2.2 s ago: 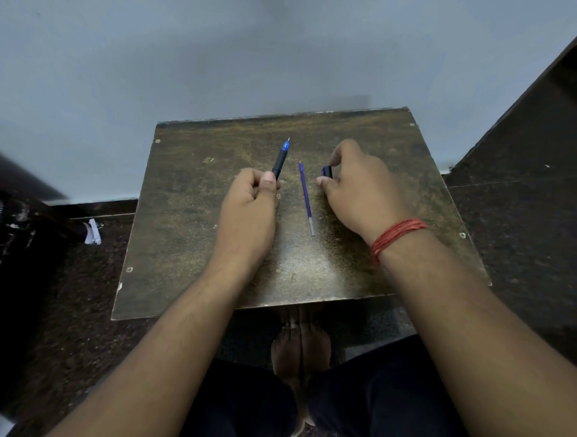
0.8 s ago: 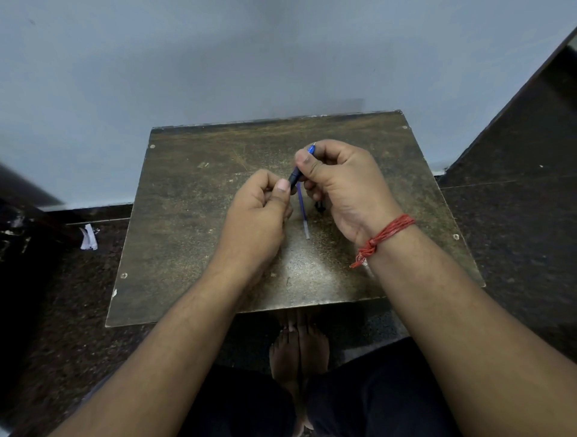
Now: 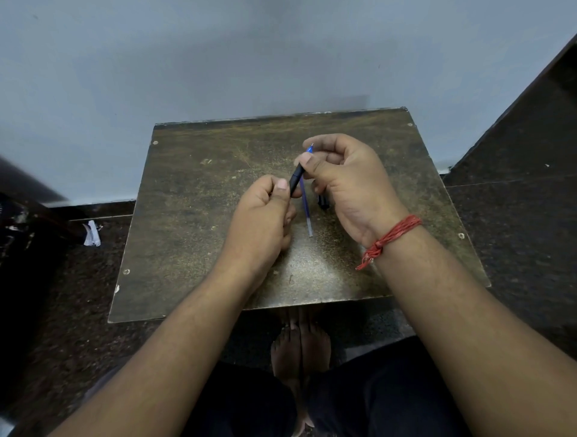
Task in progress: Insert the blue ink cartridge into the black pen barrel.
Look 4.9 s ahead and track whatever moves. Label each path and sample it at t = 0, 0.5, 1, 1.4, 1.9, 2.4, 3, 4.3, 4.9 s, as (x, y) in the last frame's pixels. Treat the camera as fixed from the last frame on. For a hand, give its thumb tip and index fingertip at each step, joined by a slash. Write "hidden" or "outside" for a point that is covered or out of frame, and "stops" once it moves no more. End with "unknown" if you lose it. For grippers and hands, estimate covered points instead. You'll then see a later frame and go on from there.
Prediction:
right hand: (302, 158)/(306, 146) (304, 157)/(307, 160) (301, 158)/(312, 163) (304, 154)/(315, 161) (299, 159)/(309, 165) (303, 152)/(300, 156) (311, 159)/(304, 152) (308, 154)/(316, 162) (311, 159)/(314, 161)

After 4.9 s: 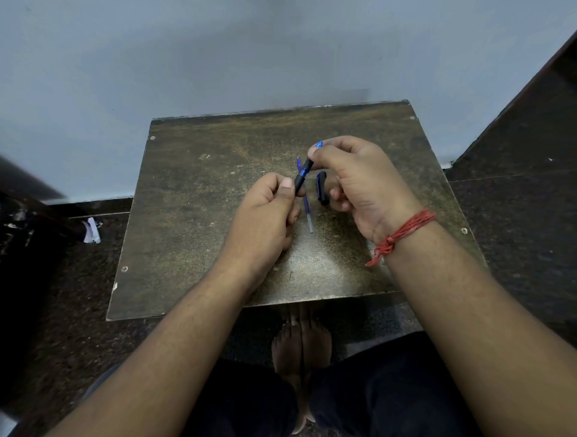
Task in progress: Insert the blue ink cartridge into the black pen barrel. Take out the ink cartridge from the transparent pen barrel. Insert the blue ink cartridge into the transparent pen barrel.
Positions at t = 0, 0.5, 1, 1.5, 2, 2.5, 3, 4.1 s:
black pen barrel: (298, 184) (299, 184) (293, 178) (287, 176) (288, 175) (295, 181) stops
black pen grip with blue tip: (311, 159) (325, 148) (358, 130) (333, 179) (333, 183) (333, 187) (332, 192) (332, 192)
blue ink cartridge: hidden (308, 171) (304, 157) (298, 154) (298, 154) (314, 153) (368, 145) (385, 185)
left hand: (286, 178)/(299, 196) (287, 179)/(296, 199) (280, 175)/(291, 194) (277, 172)/(292, 188) (279, 171)/(291, 188) (287, 175)/(292, 197) stops
right hand: (311, 153)/(314, 155) (329, 148)/(321, 140) (354, 130)/(353, 131) (333, 172)/(342, 162) (301, 148)/(305, 170) (316, 143)/(322, 153) (379, 124)/(375, 129) (388, 150)/(391, 157)

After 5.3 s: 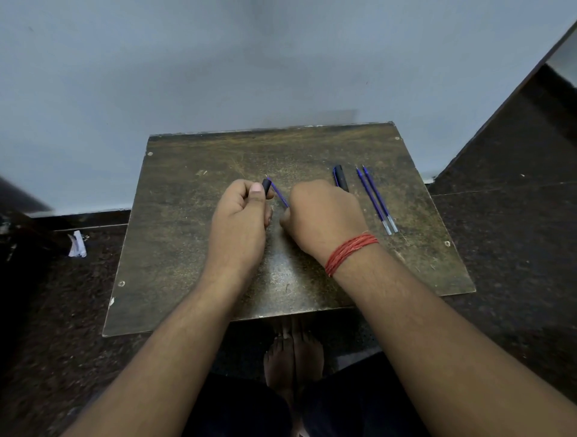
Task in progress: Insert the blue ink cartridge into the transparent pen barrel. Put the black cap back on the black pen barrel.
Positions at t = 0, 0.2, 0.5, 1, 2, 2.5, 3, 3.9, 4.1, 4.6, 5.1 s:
black pen barrel: (266, 187) (271, 190) (280, 191) (288, 195) (290, 197) (280, 187) (277, 188) (293, 199) stops
black pen grip with blue tip: (327, 209) (327, 209) (327, 209) (327, 209) (327, 209) (327, 209) (325, 199) (334, 146) (325, 152) (300, 170) (301, 177)
blue ink cartridge: (282, 200) (285, 180) (300, 166) (339, 150) (302, 179) (288, 166) (285, 166) (306, 179) (303, 181) hidden hidden
left hand: (257, 181)/(271, 197) (263, 185)/(282, 192) (270, 186)/(292, 180) (279, 191)/(294, 203) (279, 192)/(294, 204) (271, 184)/(288, 194) (274, 188)/(284, 192) (291, 198)/(299, 204) (289, 196)/(297, 204) stops
right hand: (289, 205)/(304, 210) (289, 192)/(299, 199) (288, 182)/(300, 192) (334, 147)/(336, 158) (312, 151)/(310, 172) (330, 172)/(333, 178) (325, 192)/(330, 187) (334, 143)/(338, 142) (322, 151)/(324, 145) (300, 172)/(298, 166) (297, 176)/(302, 178)

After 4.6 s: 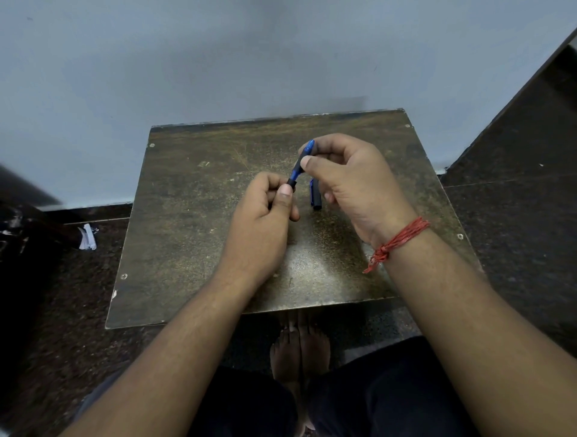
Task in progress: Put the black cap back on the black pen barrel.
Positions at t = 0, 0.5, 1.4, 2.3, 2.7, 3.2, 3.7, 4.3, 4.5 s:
right hand: (304, 161)/(302, 155) (301, 166)/(307, 167) (301, 146)/(309, 158) (294, 157)/(303, 161) (306, 152)/(296, 154) (301, 150)/(299, 154) (298, 148)/(303, 156) (295, 154)/(306, 158) (303, 154)/(293, 155)

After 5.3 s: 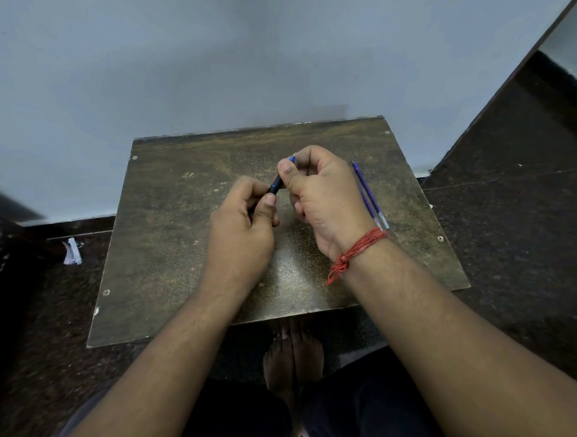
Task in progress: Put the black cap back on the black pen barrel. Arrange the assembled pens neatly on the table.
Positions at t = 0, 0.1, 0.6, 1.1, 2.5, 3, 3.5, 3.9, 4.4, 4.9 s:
black pen barrel: (269, 194) (264, 192) (253, 192) (266, 196) (260, 199) (263, 193) (238, 206) (237, 210) (234, 237) (229, 236)
black pen grip with blue tip: (283, 173) (276, 171) (261, 171) (276, 177) hidden hidden hidden hidden hidden hidden
black pen cap with blue clip: hidden hidden (286, 198) (321, 145) (274, 172) (274, 165) (248, 179) (240, 187) stops
capped black pen: hidden hidden (327, 168) (327, 168) (327, 168) hidden hidden hidden (331, 188) (272, 203)
left hand: (269, 195)/(276, 201) (266, 192)/(272, 200) (252, 190)/(259, 197) (266, 194)/(272, 205) (261, 201)/(268, 206) (265, 195)/(271, 199) (249, 200)/(245, 200) (245, 204)/(239, 209) (230, 190)/(223, 191) (225, 189)/(187, 154)
right hand: (280, 164)/(288, 173) (282, 157)/(285, 164) (289, 195)/(293, 184) (314, 147)/(322, 140) (267, 175)/(273, 153) (270, 175)/(277, 163) (283, 164)/(291, 158) (300, 159)/(307, 153) (328, 192)/(342, 185) (277, 210)/(277, 193)

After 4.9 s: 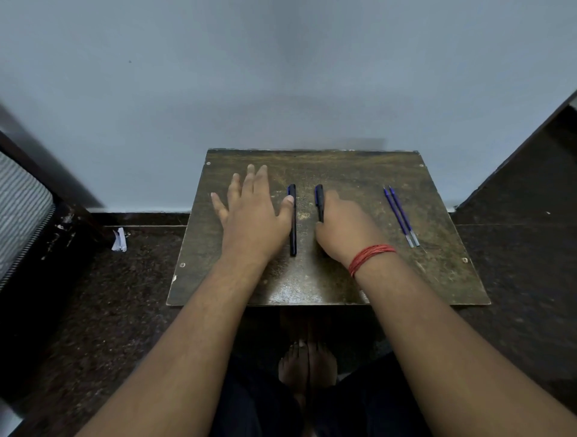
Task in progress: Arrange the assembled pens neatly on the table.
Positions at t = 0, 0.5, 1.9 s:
blue ink cartridge: (398, 216) hidden (353, 209)
capped black pen: (321, 212) (314, 222) (314, 222)
blue ink cartridge: (404, 215) hidden (355, 209)
left hand: (287, 195)/(259, 164) (303, 200)/(277, 165) (308, 207)/(284, 173)
right hand: (324, 218)/(325, 204) (365, 199)/(378, 197) (360, 220)/(360, 208)

